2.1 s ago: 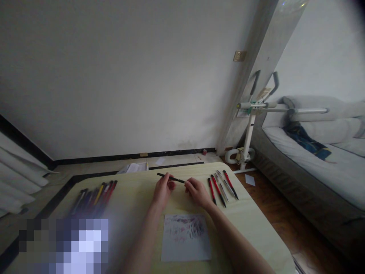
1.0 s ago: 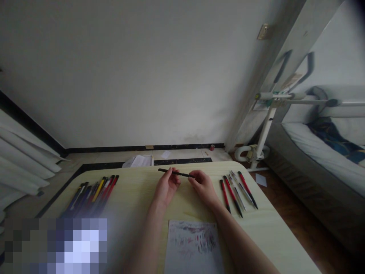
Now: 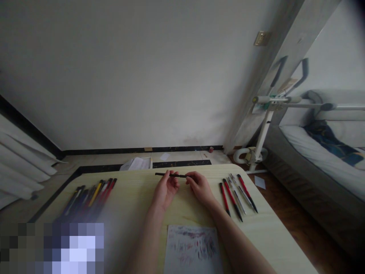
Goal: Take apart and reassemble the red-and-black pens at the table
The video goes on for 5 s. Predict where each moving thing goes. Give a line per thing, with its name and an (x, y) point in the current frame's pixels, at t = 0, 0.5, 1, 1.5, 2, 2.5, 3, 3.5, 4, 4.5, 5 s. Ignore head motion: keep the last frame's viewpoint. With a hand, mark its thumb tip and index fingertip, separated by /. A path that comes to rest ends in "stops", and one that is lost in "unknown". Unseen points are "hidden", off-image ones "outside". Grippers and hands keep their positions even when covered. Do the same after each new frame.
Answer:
left hand: (170, 172)/(173, 172) (171, 172)/(174, 171) (171, 172)/(174, 172) (169, 173)/(172, 173) (170, 173)/(172, 173) (170, 173)/(172, 174) (154, 173)/(168, 177) (157, 172)/(170, 173) (171, 172)/(174, 171) stops
right hand: (188, 178)/(186, 176) (189, 176)/(188, 178) (189, 176)/(187, 182) (188, 180)/(186, 177) (187, 178)/(187, 184) (185, 182)/(185, 177) (186, 181)/(185, 180) stops

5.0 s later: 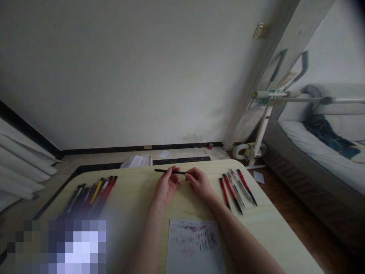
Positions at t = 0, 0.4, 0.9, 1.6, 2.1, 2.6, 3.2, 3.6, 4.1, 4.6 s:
left hand: (173, 169)/(174, 167) (172, 169)/(174, 167) (174, 169)/(175, 167) (174, 169)/(175, 167) (174, 169)/(176, 168) (181, 172)/(181, 169) (182, 173)/(183, 172) (179, 171)/(181, 171) (178, 171)/(181, 172) (175, 169)/(178, 171)

